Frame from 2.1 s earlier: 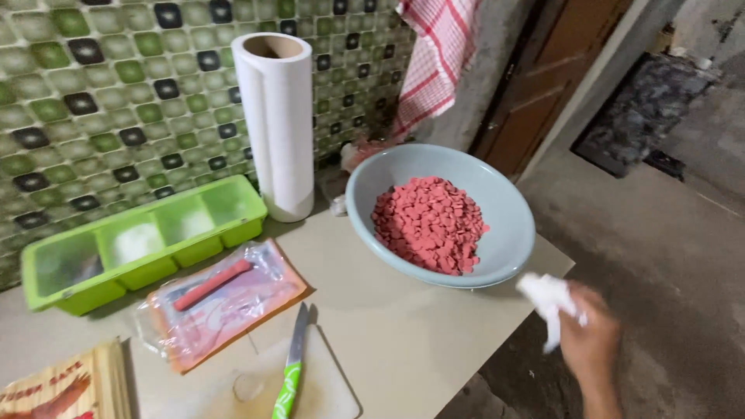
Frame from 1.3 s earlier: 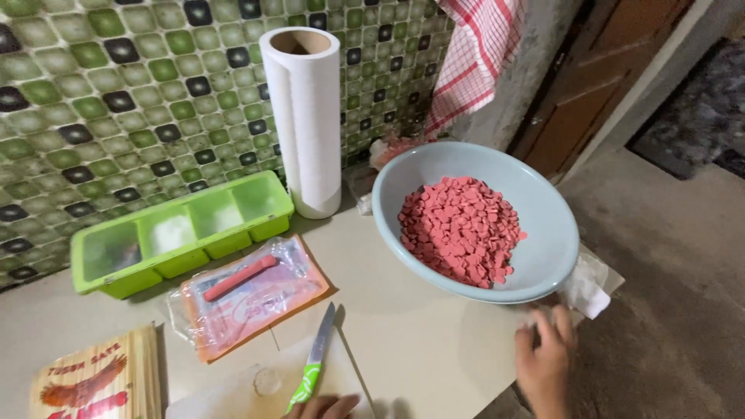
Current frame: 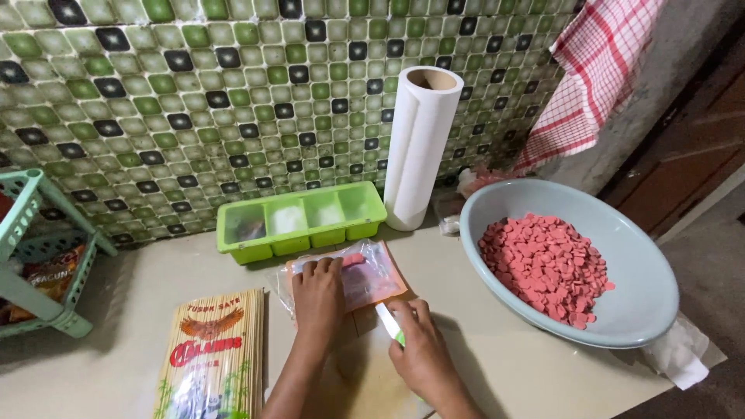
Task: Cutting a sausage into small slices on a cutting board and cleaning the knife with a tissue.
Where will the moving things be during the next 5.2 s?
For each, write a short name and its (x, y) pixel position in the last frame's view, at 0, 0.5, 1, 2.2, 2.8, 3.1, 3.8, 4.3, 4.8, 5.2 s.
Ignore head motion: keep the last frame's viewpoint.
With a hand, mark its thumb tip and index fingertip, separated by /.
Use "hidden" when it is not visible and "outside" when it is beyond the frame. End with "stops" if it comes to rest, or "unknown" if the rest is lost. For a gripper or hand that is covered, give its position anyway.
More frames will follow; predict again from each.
green-handled knife: (393, 327) (406, 298) (389, 286) (397, 288) (410, 365) (405, 362) (392, 343) (390, 344) (406, 285) (408, 285)
pink sausage: (347, 261) (341, 263) (348, 267) (346, 264) (347, 370) (347, 365) (346, 349) stops
clear and orange plastic sausage package: (359, 279) (359, 279) (359, 279) (359, 279) (359, 279) (359, 279) (359, 279) (359, 279) (334, 283) (336, 282)
left hand: (330, 283)/(339, 261) (315, 281)/(318, 262) (322, 279)/(328, 264) (334, 271)/(331, 254) (333, 391)/(334, 371) (333, 385)/(337, 367) (335, 366)/(335, 350) (336, 366)/(337, 351) (284, 304)/(275, 278) (282, 310)/(280, 301)
right hand: (399, 345)/(389, 311) (380, 283)/(377, 263) (366, 264)/(365, 253) (377, 265)/(372, 258) (380, 357)/(375, 352) (377, 360)/(372, 353) (367, 339)/(363, 336) (368, 340)/(377, 348) (386, 278)/(386, 269) (392, 283)/(388, 271)

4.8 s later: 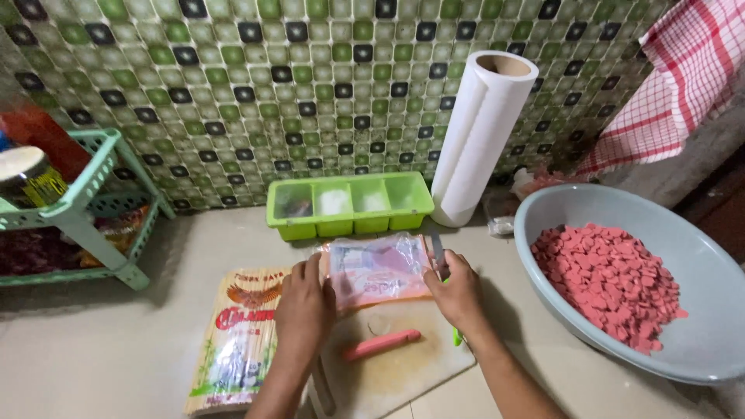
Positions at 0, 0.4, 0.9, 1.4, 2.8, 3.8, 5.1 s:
green-handled knife: (446, 283) (446, 282) (451, 282) (453, 283) (437, 223) (443, 265) (459, 337)
clear and orange plastic sausage package: (375, 270) (375, 270) (378, 272) (380, 272) (365, 208) (357, 201) (357, 201)
left hand: (324, 284)/(317, 257) (320, 291)/(318, 282) (329, 285)/(324, 281) (324, 285)/(323, 281) (304, 212)/(305, 207) (349, 264)/(350, 246) (512, 367)/(526, 350)
right hand: (428, 273)/(429, 263) (432, 278)/(429, 266) (430, 277)/(428, 266) (437, 278)/(431, 270) (419, 220)/(418, 206) (419, 257)/(435, 265) (555, 363)/(546, 354)

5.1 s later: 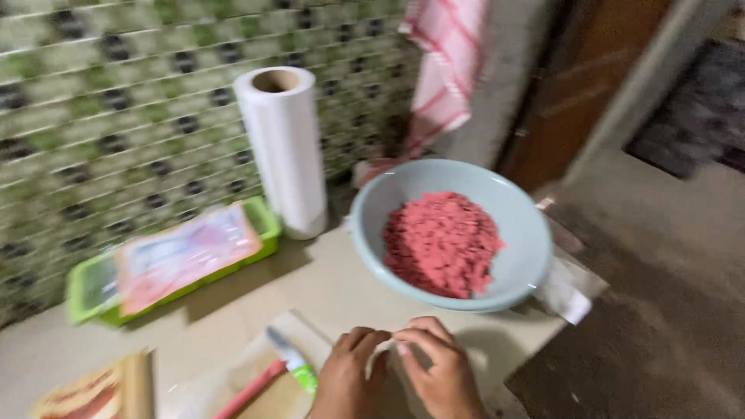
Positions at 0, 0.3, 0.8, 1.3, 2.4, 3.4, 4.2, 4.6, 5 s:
crumpled white tissue: (565, 291) (565, 291) (555, 287) (516, 329) (187, 332) (215, 298) (267, 268) (311, 255) (336, 259)
left hand: (383, 356)/(390, 336) (501, 336)/(515, 305) (541, 326)/(536, 288) (489, 353)/(488, 332) (190, 382)/(167, 353) (197, 335)/(197, 324) (253, 297)/(254, 299) (289, 285)/(295, 284) (328, 286)/(330, 290)
right hand: (403, 343)/(395, 338) (561, 320)/(568, 297) (559, 327)/(550, 305) (509, 351)/(499, 335) (205, 349)/(187, 317) (215, 336)/(191, 309) (271, 302)/(245, 281) (317, 294)/(294, 263) (353, 298)/(331, 262)

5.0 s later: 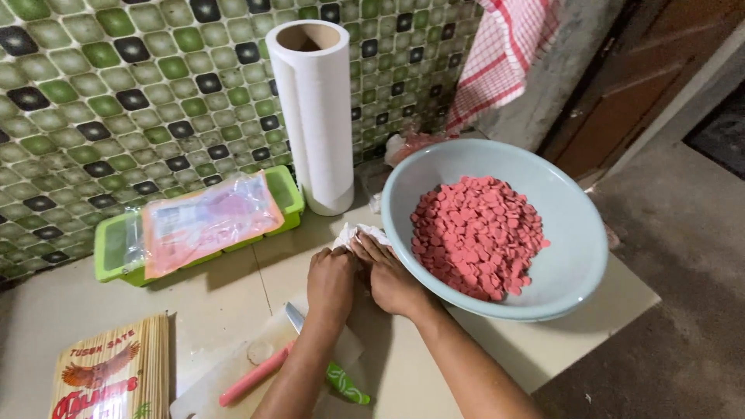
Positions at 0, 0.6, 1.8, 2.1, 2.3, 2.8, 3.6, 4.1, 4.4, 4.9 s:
crumpled white tissue: (359, 236) (409, 281) (481, 405) outside outside (245, 346) (191, 280) (213, 274) (226, 264) (265, 248)
left hand: (348, 264)/(350, 268) (394, 312)/(399, 311) outside outside outside (247, 408)/(253, 382) (189, 304)/(193, 291) (210, 300)/(206, 279) (217, 295)/(210, 283) (254, 281)/(251, 271)
right hand: (373, 280)/(354, 240) (419, 338)/(406, 290) outside/(471, 415) outside outside (279, 404)/(235, 390) (212, 293)/(199, 280) (227, 290)/(226, 289) (227, 289)/(219, 280) (271, 272)/(267, 267)

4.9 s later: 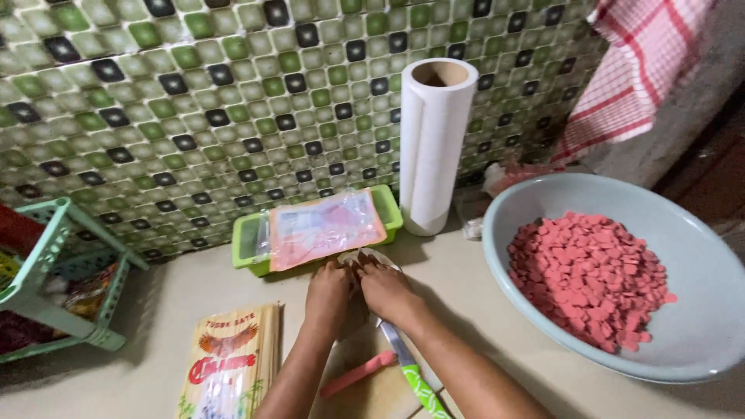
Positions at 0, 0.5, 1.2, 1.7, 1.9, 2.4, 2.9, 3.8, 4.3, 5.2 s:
crumpled white tissue: (359, 258) (398, 253) (455, 269) (507, 322) (532, 352) outside outside outside (714, 364) (703, 399)
left hand: (345, 288)/(344, 278) (374, 276)/(378, 268) (441, 298)/(438, 282) (495, 340)/(488, 328) (510, 373)/(507, 358) outside outside outside/(734, 412) (671, 386)/(684, 356) (477, 393)/(484, 367)
right hand: (363, 282)/(358, 277) (403, 282)/(397, 269) (465, 297)/(460, 275) (530, 366)/(504, 326) (555, 402)/(527, 357) outside outside outside (704, 390)/(692, 372) (531, 404)/(521, 385)

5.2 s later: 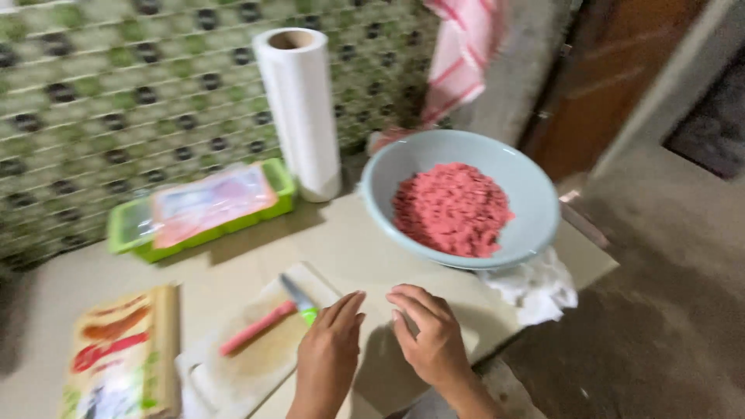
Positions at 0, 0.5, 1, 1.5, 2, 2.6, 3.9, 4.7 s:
green-handled knife: (303, 305) (303, 305) (303, 305) (282, 288) (293, 296) (295, 298) (291, 304) (269, 318)
pink sausage: (257, 328) (267, 324) (271, 308) (269, 289) (276, 292) (275, 299) (267, 297) (262, 305)
left hand: (359, 317)/(362, 294) (245, 354)/(248, 321) (270, 319)/(265, 310) (261, 302)/(257, 301) (273, 301)/(268, 296) (266, 306)/(273, 294) (261, 304)/(264, 296) (257, 306)/(271, 295)
right hand: (397, 311)/(388, 298) (287, 325)/(269, 311) (276, 309)/(263, 309) (287, 290)/(276, 271) (304, 305)/(296, 288) (310, 306)/(297, 290) (307, 312)/(292, 292) (284, 335)/(280, 301)

